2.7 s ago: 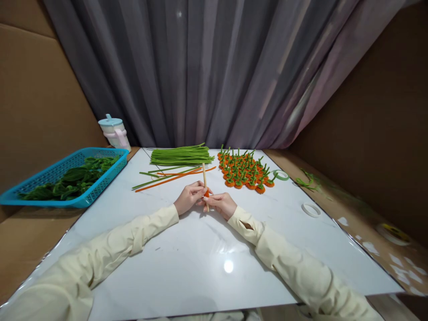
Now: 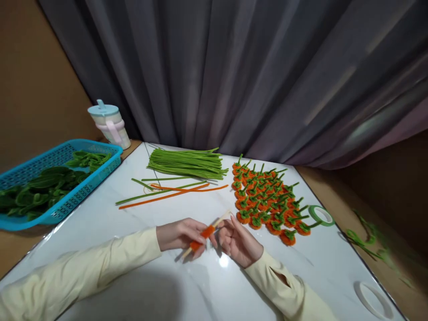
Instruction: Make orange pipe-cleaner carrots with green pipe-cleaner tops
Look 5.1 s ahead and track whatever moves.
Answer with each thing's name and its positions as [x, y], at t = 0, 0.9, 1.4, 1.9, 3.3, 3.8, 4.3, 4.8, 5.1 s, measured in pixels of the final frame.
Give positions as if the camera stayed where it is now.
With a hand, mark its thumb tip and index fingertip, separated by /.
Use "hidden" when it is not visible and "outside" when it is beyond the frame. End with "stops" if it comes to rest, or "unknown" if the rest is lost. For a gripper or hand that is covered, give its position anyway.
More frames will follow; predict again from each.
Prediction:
wooden stick: [205, 235] [199, 234] [198, 236] [210, 234] [206, 213] stops
coiled orange pipe cleaner: [202, 238] [193, 230] [184, 232] hidden [216, 270] [217, 256] [209, 238] [200, 219] [202, 219]
long green pipe cleaner: [163, 192] [163, 192] [163, 192] [163, 192] [163, 192] [156, 192] [161, 164] [208, 182] [210, 181]
left hand: [205, 238]/[214, 243] [223, 226]/[211, 240] [215, 244]/[208, 252] [205, 238]/[199, 246] [213, 275]/[208, 264] [216, 261]/[216, 252] [218, 216]/[213, 227] [213, 203]/[212, 227] [213, 204]/[212, 227]
right hand: [231, 211]/[223, 228] [224, 223]/[223, 245] [222, 238]/[229, 255] [221, 242]/[231, 259] [190, 178]/[194, 179] [183, 188]/[174, 184] [181, 160]/[183, 162] [216, 195]/[188, 205] [214, 198]/[185, 202]

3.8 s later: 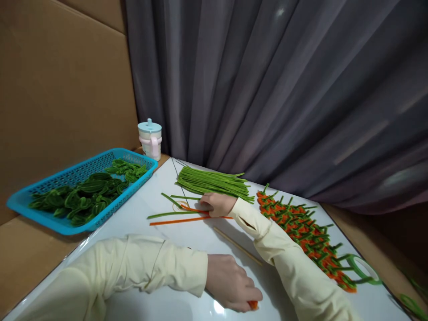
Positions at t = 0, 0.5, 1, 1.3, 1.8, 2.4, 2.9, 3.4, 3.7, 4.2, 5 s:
coiled orange pipe cleaner: [253, 304] [246, 279] [239, 255] [238, 254] [239, 254] [240, 250] [243, 254] [243, 252] [242, 251] [243, 253] [244, 257]
long green pipe cleaner: [183, 212] [202, 186] [259, 216] [261, 215] [239, 203] [328, 254] [310, 253] [310, 255] [310, 256] [308, 261] [306, 267]
left hand: [252, 311]/[250, 298] [262, 255]/[252, 266] [254, 238]/[251, 267] [251, 238]/[249, 266] [253, 235]/[253, 268] [253, 236]/[249, 257] [257, 240]/[245, 263] [257, 239]/[244, 261] [256, 238]/[242, 260] [257, 242]/[242, 260] [260, 250]/[242, 263]
right hand: [210, 212]/[201, 206] [223, 186]/[222, 188] [269, 233]/[241, 239] [269, 237]/[236, 235] [288, 229]/[272, 245] [424, 284]/[404, 280] [376, 269]/[369, 270] [378, 271]/[373, 273] [378, 273]/[371, 273] [370, 270]/[360, 272] [359, 268]/[339, 271]

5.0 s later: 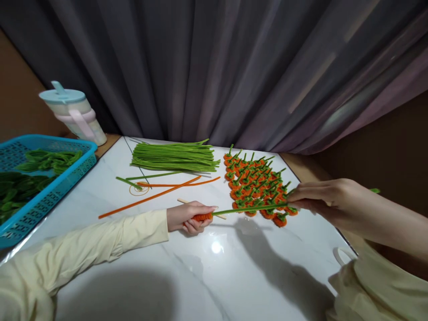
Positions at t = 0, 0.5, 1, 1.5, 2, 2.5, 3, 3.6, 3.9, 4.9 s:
coiled orange pipe cleaner: [203, 217] [204, 224] [196, 232] [204, 237] [201, 233] [198, 226] [199, 231] [197, 235] [196, 240] [207, 244]
long green pipe cleaner: [254, 209] [220, 224] [222, 239] [226, 243] [219, 238] [220, 233] [216, 235] [217, 238] [217, 243] [222, 244]
left hand: [217, 207]/[201, 223] [221, 215]/[204, 229] [218, 229]/[198, 239] [224, 236]/[201, 238] [222, 229]/[198, 231] [220, 224]/[195, 226] [223, 224]/[203, 236] [213, 231]/[209, 239] [213, 240]/[209, 239] [230, 233]/[211, 246]
right hand: [292, 198]/[279, 204] [225, 227]/[226, 238] [218, 239]/[220, 250] [217, 241]/[217, 251] [217, 239]/[217, 254] [222, 236]/[219, 252] [218, 234]/[216, 251] [220, 240]/[217, 252] [221, 243]/[223, 252] [223, 243]/[222, 248]

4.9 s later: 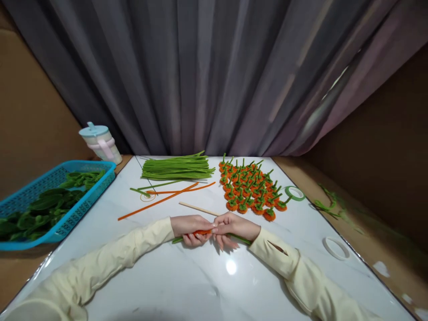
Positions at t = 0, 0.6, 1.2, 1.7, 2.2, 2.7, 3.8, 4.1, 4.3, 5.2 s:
coiled orange pipe cleaner: [201, 233] [199, 225] [189, 201] [194, 200] [193, 198] [196, 200] [199, 200] [203, 198] [206, 195] [207, 194]
long green pipe cleaner: [214, 232] [212, 223] [208, 205] [210, 195] [209, 189] [210, 191] [208, 192] [214, 188] [217, 187] [218, 186]
left hand: [219, 222]/[205, 234] [214, 218]/[201, 227] [198, 194]/[190, 203] [204, 189]/[194, 200] [199, 184]/[190, 195] [202, 186]/[194, 197] [204, 187]/[198, 198] [207, 181]/[206, 194] [213, 195]/[210, 198] [211, 193]/[207, 200]
right hand: [214, 230]/[215, 237] [213, 223]/[215, 237] [222, 213]/[210, 223] [203, 225]/[197, 231] [207, 215]/[207, 219] [205, 217]/[208, 223] [208, 224]/[201, 217] [212, 218]/[206, 211] [216, 215]/[209, 208] [216, 214]/[210, 207]

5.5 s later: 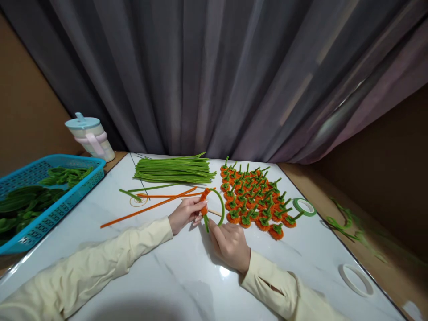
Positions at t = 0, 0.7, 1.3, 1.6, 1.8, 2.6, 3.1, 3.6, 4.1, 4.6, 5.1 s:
coiled orange pipe cleaner: [204, 202] [202, 200] [205, 201] [206, 203] [206, 202] [204, 206] [205, 209] [205, 207] [207, 211] [203, 205] [205, 209]
right hand: [214, 231]/[208, 222] [212, 221]/[210, 213] [213, 225]/[211, 228] [214, 225]/[211, 228] [214, 224]/[211, 224] [213, 222]/[212, 228] [211, 223]/[208, 222] [213, 222]/[211, 227] [212, 226]/[211, 233] [211, 223]/[210, 226] [212, 226]/[209, 230]

